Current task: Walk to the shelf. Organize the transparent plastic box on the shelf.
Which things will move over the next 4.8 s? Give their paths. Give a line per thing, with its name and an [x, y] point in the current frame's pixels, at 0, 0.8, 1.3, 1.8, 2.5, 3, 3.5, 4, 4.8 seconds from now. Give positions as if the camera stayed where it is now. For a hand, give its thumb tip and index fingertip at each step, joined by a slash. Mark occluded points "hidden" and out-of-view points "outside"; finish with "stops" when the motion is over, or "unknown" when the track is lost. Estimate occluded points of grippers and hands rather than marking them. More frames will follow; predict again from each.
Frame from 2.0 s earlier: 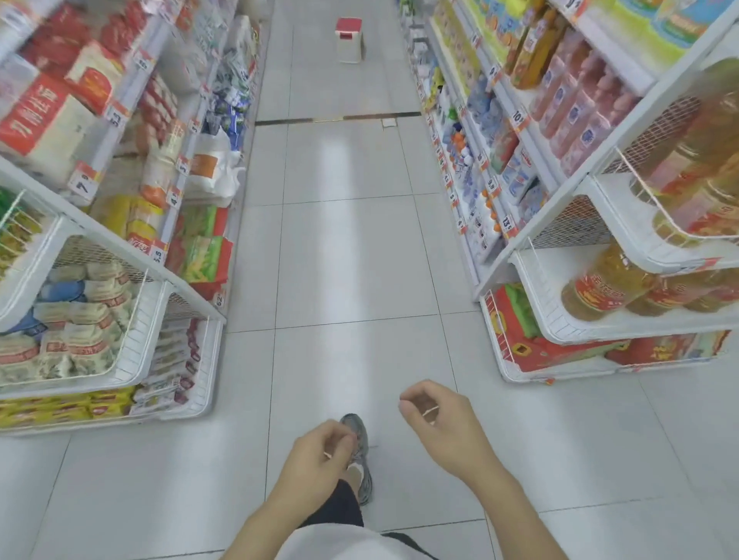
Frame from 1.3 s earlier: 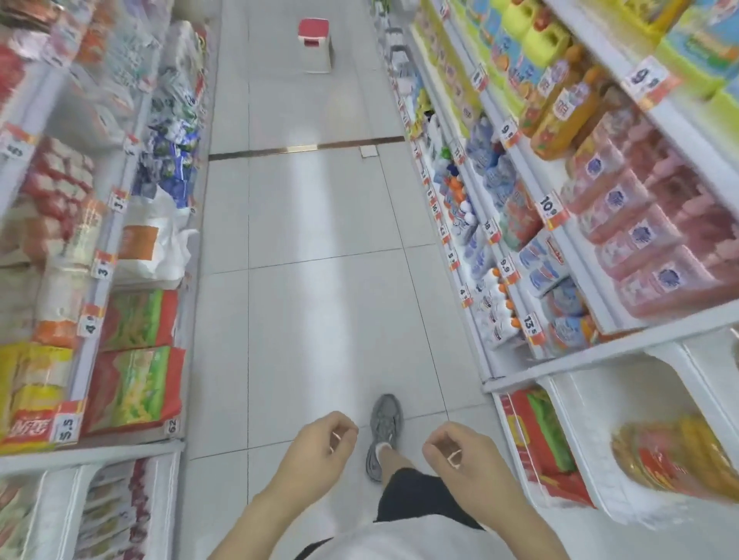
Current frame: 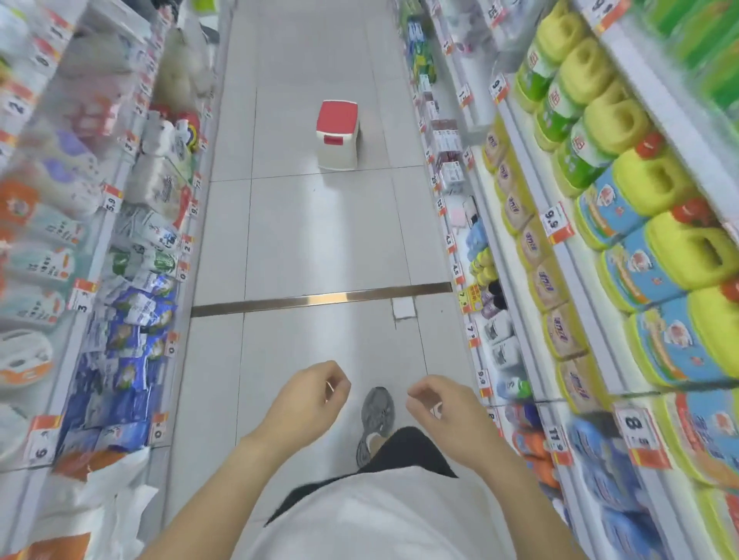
red and blue floss box: hidden hidden hidden hidden hidden [461, 29] [461, 29] [462, 42] [469, 11]
red and blue floss box: hidden hidden hidden hidden hidden [475, 25] [475, 25] [470, 21] [472, 5]
left hand: [343, 383]/[346, 395] [344, 56]/[345, 60] outside outside outside [450, 23]/[457, 21] [450, 27]/[456, 26] [461, 14]/[469, 8] outside/[475, 0]
right hand: [410, 401]/[407, 401] [391, 58]/[390, 60] outside outside outside [452, 28]/[453, 25] [455, 26]/[472, 25] [459, 39]/[472, 42] [479, 8]/[481, 8]

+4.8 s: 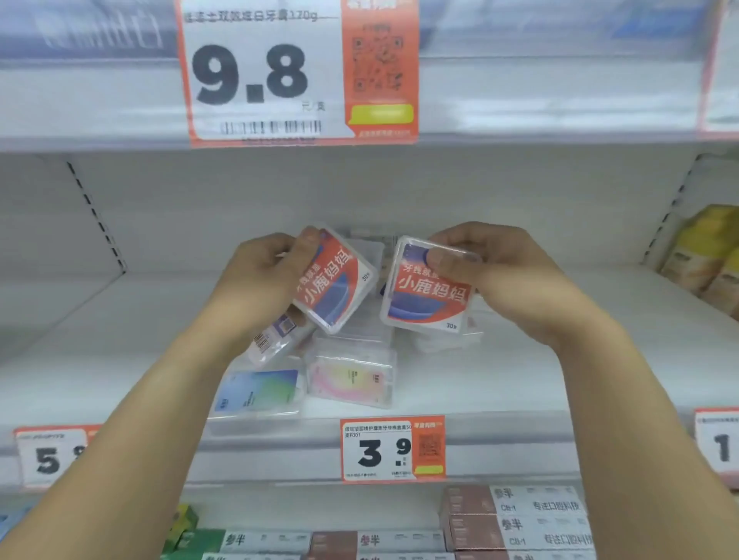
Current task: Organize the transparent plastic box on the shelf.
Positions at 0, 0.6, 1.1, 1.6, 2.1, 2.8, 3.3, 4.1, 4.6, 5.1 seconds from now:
red and blue floss box: [430, 286] [604, 320] [714, 358] stops
red and blue floss box: [335, 281] [590, 356] [709, 380] [709, 380] [709, 380] [709, 380] hidden hidden hidden hidden
red and blue floss box: [277, 335] [277, 335] [277, 335] [277, 335] [276, 316] [441, 275] [618, 317] [610, 322] stops
red and blue floss box: [407, 279] [407, 279] [435, 265] [400, 291] [395, 280] [504, 277] [675, 301] [661, 348] stops
clear bagged floss pack: [346, 270] [346, 270] [346, 270] [346, 270] [346, 270] [346, 270] [346, 270] [346, 270] [326, 284] [362, 263]
left hand: [317, 223]/[323, 266] [490, 326]/[477, 289] [448, 326]/[461, 273] [394, 294]/[407, 261] [305, 343]/[276, 283] [485, 285]/[448, 224] [666, 337]/[648, 297] [409, 372]/[398, 318] [283, 304]/[260, 259] [310, 283]/[283, 255]
right hand: [428, 254]/[428, 251] [583, 280]/[601, 296] [649, 265]/[642, 272] [388, 294]/[409, 252] [377, 283]/[385, 266] [491, 300]/[480, 228] [654, 326]/[671, 271] [421, 326]/[421, 302] [299, 316]/[326, 250] [358, 269]/[395, 241]

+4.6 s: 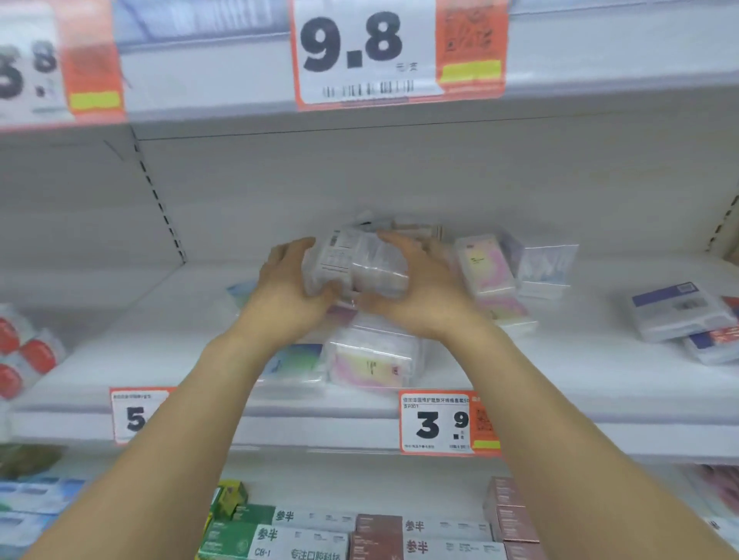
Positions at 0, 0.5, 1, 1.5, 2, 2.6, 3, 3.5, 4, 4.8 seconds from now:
clear bagged floss pack: [379, 266] [416, 245] [339, 260] [237, 295] [135, 356] [135, 356] hidden hidden hidden hidden
clear bagged floss pack: [381, 331] [381, 331] [381, 331] [396, 309] [180, 325] [172, 343] stops
purple label floss pack: [543, 268] [543, 268] [543, 268] [543, 268] [543, 268] [543, 268] [538, 255] [532, 238] [438, 251] [440, 279]
left hand: [339, 284]/[316, 243] [362, 265]/[336, 239] [330, 230]/[323, 227] [207, 252]/[198, 264] [89, 303]/[94, 292] [166, 276]/[171, 274] [416, 261]/[412, 252] [491, 302]/[467, 269] [456, 234]/[437, 227] [451, 256]/[415, 248]
right hand: [355, 294]/[379, 232] [412, 248]/[446, 223] [366, 264]/[367, 250] [387, 313]/[420, 290] [183, 305]/[207, 292] [303, 253]/[303, 249] [498, 242]/[519, 220] [515, 235]/[546, 208] [500, 236]/[497, 237] [546, 301]/[565, 264]

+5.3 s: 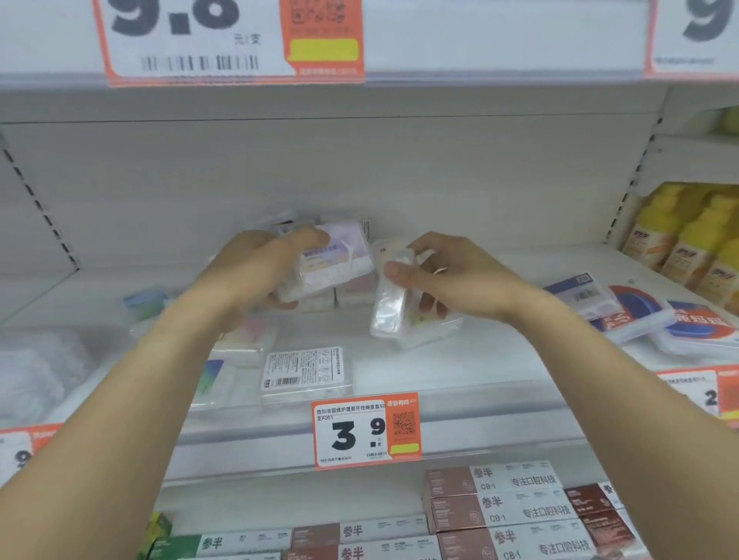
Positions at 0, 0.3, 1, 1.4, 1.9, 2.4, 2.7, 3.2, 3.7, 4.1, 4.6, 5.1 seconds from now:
clear bagged floss pack: [40, 372] [40, 372] [40, 372] [40, 372] [40, 372] [40, 372] [40, 372] [40, 372] [40, 372] outside outside outside
clear box with white label: [244, 262] [244, 262] [244, 262] [244, 262] [244, 262] [244, 262] [244, 262] [244, 262] [244, 262] [244, 262] [244, 262] [267, 270]
purple label floss pack: [330, 259] [320, 249] [356, 243] [427, 247] [450, 264] [497, 287] [489, 281] [437, 262] [134, 267] outside hidden hidden
blue-green floss box: [393, 300] [377, 339] stops
red and blue floss box: [442, 254] [442, 254] [444, 237] [502, 285] [600, 290] [637, 281] hidden hidden hidden hidden hidden hidden
left hand: [332, 237]/[320, 256] [309, 214]/[298, 246] [346, 203]/[336, 240] [425, 205]/[394, 243] [447, 228]/[415, 256] [507, 257]/[461, 240] [492, 241]/[458, 263] [400, 207]/[422, 250] [52, 381]/[26, 341] outside [67, 297]/[56, 268] [274, 285]/[270, 234]
right hand: [383, 269]/[400, 267] [448, 232]/[444, 242] [453, 233]/[460, 229] [535, 290]/[521, 271] [619, 274]/[595, 253] [613, 296]/[614, 264] [633, 282]/[643, 255] [443, 265]/[446, 256] [168, 240]/[142, 244] outside/[39, 243] [192, 229]/[184, 220] [318, 241]/[311, 216]

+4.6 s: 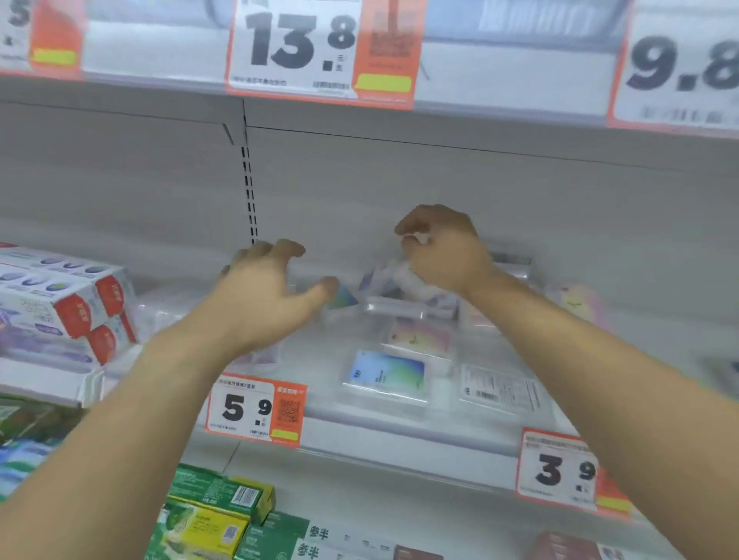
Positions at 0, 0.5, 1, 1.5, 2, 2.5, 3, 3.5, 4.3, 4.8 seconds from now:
clear box with white label: [413, 279] [445, 286] [439, 284] [449, 293] [456, 338] stops
red and blue floss box: hidden [504, 285] [504, 285] [504, 285] [494, 288] [534, 238] [517, 255] [497, 270] [663, 293] outside
red and blue floss box: hidden hidden hidden hidden [398, 274] [394, 279] [390, 284] [388, 268] [667, 320] outside
clear floss box: hidden hidden [500, 264] [555, 260] [562, 324] [562, 324] hidden hidden hidden hidden
left hand: [339, 279]/[305, 251] [463, 302]/[462, 254] [444, 291]/[448, 259] [452, 306]/[459, 282] [465, 364]/[464, 316] [385, 274]/[385, 266] [400, 299]/[369, 278] [389, 285]/[364, 249] [576, 334]/[626, 303] [653, 385]/[630, 342]
right hand: [406, 238]/[396, 229] [497, 269]/[487, 243] [496, 282]/[505, 264] [553, 266]/[553, 241] [485, 311]/[485, 277] [505, 269]/[530, 208] [489, 285]/[514, 219] [501, 270]/[515, 241] [678, 294]/[635, 288] outside

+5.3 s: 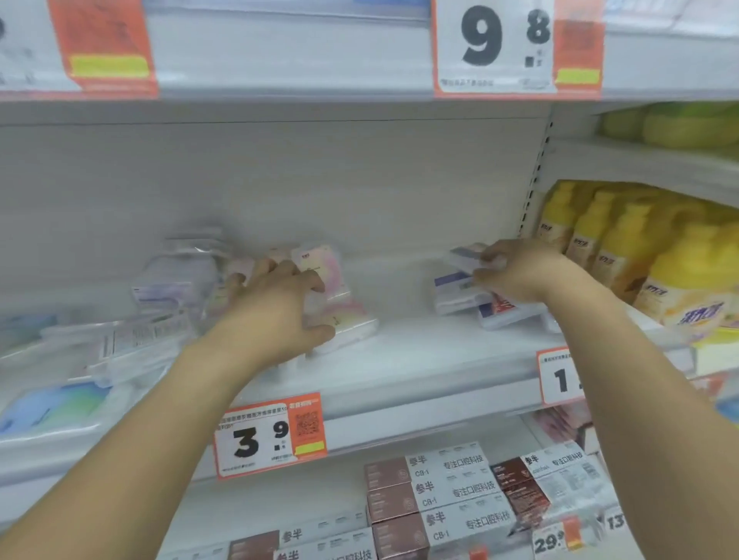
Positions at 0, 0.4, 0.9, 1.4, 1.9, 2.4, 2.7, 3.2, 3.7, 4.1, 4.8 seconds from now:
clear box with white label: [139, 344] [253, 307] [219, 305] [225, 311] [127, 340] [128, 346] [151, 349] [157, 348] stops
red and blue floss box: [473, 259] [524, 283] [524, 283] [524, 283] [524, 283] hidden hidden hidden hidden hidden hidden
pink-yellow floss box: [323, 271] [323, 271] [322, 258] [341, 251] [301, 263] [265, 297] hidden hidden hidden hidden hidden
purple label floss pack: [176, 283] [176, 283] [176, 283] [176, 283] [176, 283] [176, 283] [150, 282] [80, 235] [36, 244] outside outside
left hand: [336, 320]/[324, 280] [271, 315]/[272, 273] [244, 314]/[246, 285] [258, 345]/[259, 282] [121, 394]/[146, 305] [114, 383]/[131, 296] [124, 386]/[131, 312] [18, 310]/outside outside outside outside
right hand: [475, 274]/[486, 257] [344, 245]/[357, 227] [297, 279]/[323, 269] [325, 258]/[347, 230] [289, 276]/[294, 235] [182, 293]/[210, 257] [139, 303]/[144, 255] [24, 232]/[79, 192] outside/[55, 242] outside outside

